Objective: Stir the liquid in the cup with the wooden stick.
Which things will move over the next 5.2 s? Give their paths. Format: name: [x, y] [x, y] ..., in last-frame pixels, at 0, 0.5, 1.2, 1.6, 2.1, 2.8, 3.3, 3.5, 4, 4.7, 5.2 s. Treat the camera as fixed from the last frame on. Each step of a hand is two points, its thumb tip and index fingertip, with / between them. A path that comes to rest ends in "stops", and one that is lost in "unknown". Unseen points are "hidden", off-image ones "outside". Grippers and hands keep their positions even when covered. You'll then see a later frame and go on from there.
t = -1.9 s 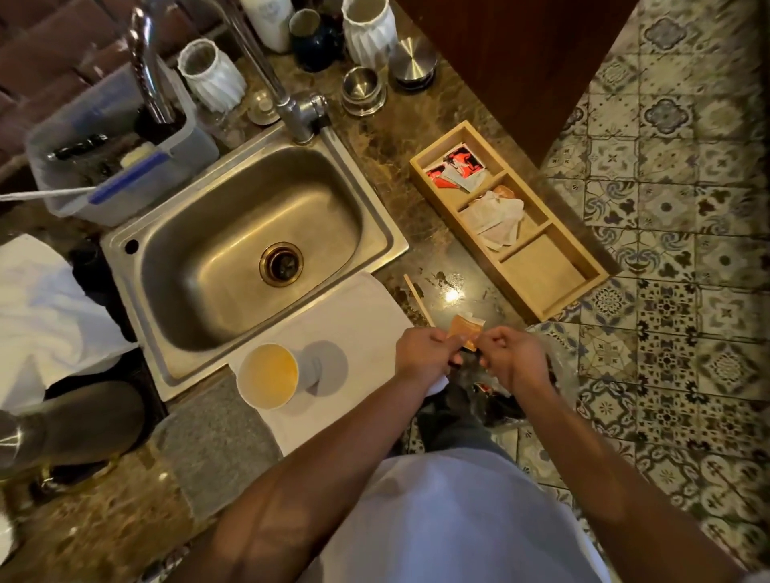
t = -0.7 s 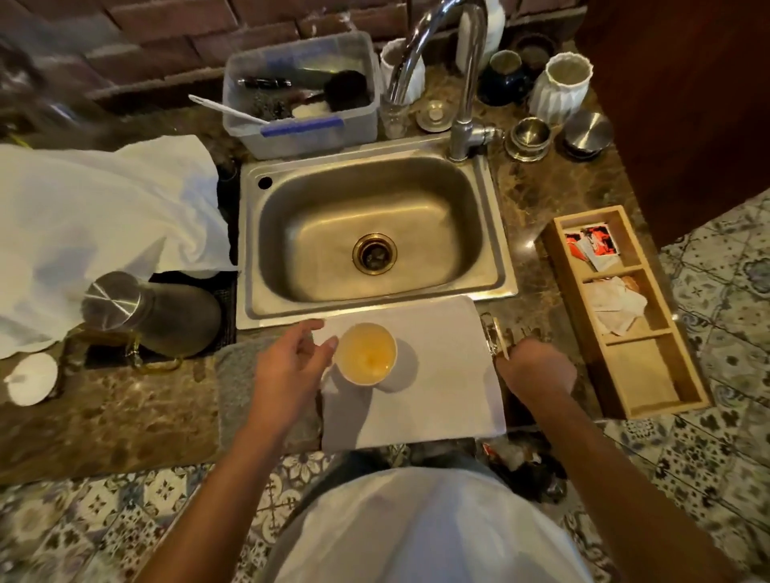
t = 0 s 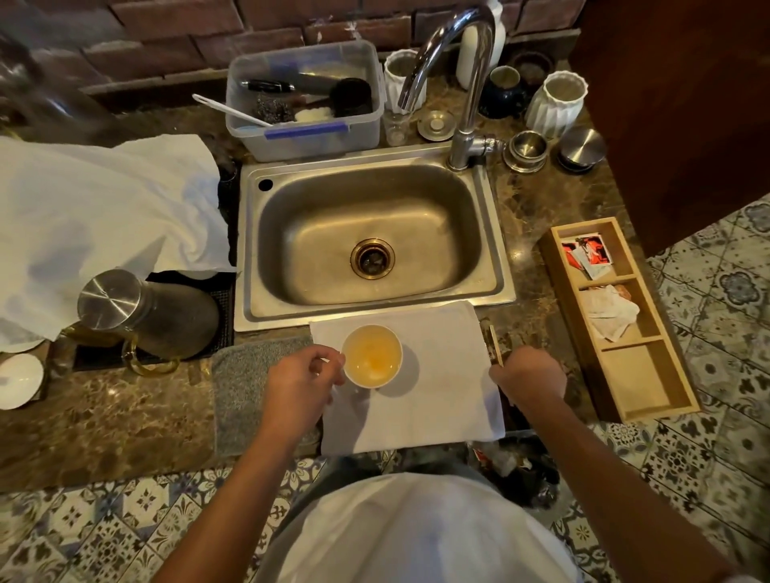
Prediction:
wooden stir stick: [497, 346] [500, 322] [442, 326] [405, 332] [392, 354] [374, 353] [371, 350] [372, 347] hidden hidden hidden
left hand: [339, 354]/[344, 358] [343, 354]/[346, 358] [339, 356]/[342, 356] [339, 354]/[339, 356] [338, 358]/[339, 362] [340, 355]/[344, 342] stops
right hand: [495, 365]/[510, 379] [494, 337]/[494, 340] [452, 328]/[434, 319] [395, 338]/[395, 307] [401, 344]/[400, 335] [385, 337]/[391, 334] [371, 359]/[375, 341] [371, 357]/[375, 338] [374, 374]/[373, 355] [370, 364]/[375, 351] [375, 366]/[380, 346]

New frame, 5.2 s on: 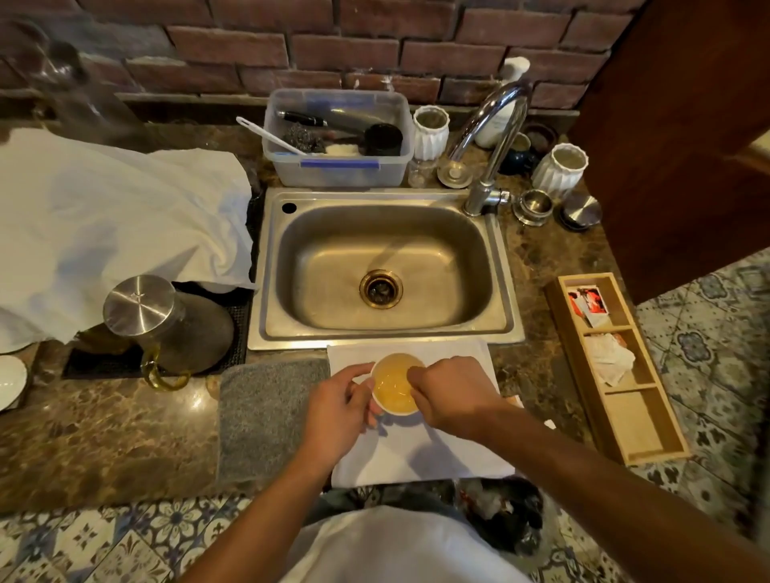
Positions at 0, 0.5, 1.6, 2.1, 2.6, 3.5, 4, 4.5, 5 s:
right hand: [405, 393]/[408, 373] [404, 369]/[408, 356] [387, 393]/[393, 376] [402, 393]/[407, 378] [400, 390]/[409, 380] [406, 380]/[414, 353] [412, 387]/[417, 363] [401, 396]/[405, 377] [445, 369]/[454, 385]

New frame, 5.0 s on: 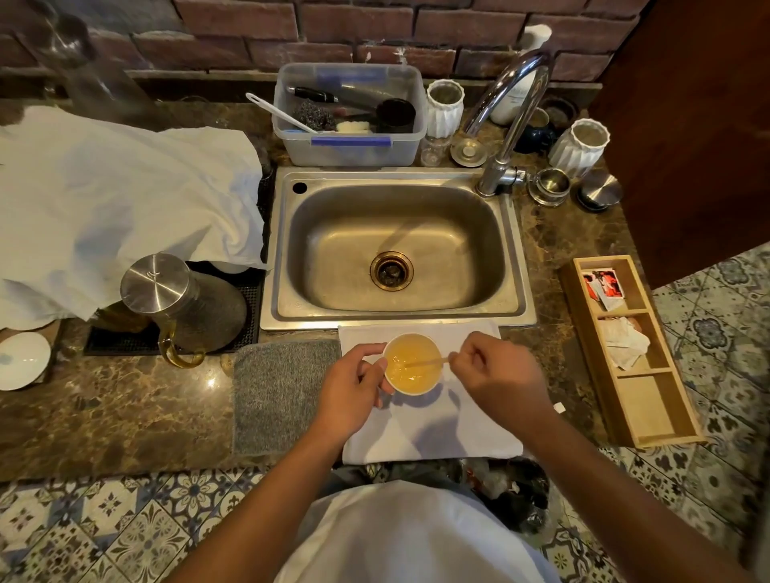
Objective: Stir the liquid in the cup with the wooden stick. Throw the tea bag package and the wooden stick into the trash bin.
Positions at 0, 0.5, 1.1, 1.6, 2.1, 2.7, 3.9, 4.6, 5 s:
wooden stir stick: [430, 362] [463, 377] [504, 347] [541, 369] [533, 370] stops
orange tea bag package: [521, 393] [521, 393] [521, 393] [521, 393] [521, 393] [521, 393] [526, 394] [543, 414] [555, 440]
torn white package strip: [558, 408] [558, 408] [558, 408] [558, 408] [558, 408] [558, 408] [558, 413] [595, 424] [615, 489]
left hand: [381, 360]/[388, 348] [381, 359]/[387, 347] [385, 360]/[392, 349] [383, 363]/[387, 351] [373, 359]/[377, 353] [475, 416]/[480, 420] [524, 396]/[516, 373] [531, 406]/[523, 416] [544, 440]/[536, 449]
right hand: [455, 351]/[464, 367] [505, 380]/[508, 406] [550, 377]/[528, 391] [565, 402]/[566, 417] [559, 408]/[551, 415] [572, 413]/[580, 407] [560, 411]/[560, 418] [595, 426]/[591, 431] [614, 491]/[609, 497]

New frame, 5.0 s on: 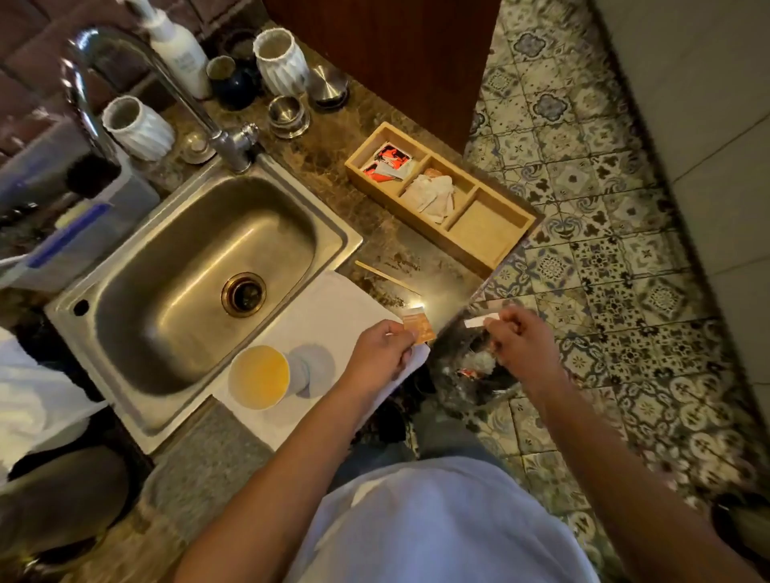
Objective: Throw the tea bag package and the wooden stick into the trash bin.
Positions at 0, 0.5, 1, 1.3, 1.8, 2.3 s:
orange tea bag package: [417, 326] [496, 392] [528, 395] [507, 382] [486, 354] [500, 342]
torn white package strip: [481, 321] [545, 387] [589, 417] [544, 400] [512, 361] hidden
left hand: [413, 332]/[411, 345] [486, 393]/[482, 414] [519, 397]/[518, 408] [499, 384]/[496, 393] [479, 354]/[481, 360] [481, 354]/[479, 360]
right hand: [490, 319]/[489, 328] [564, 400]/[556, 400] [603, 426]/[596, 436] [553, 401]/[550, 414] [517, 359]/[512, 365] [516, 360]/[509, 367]

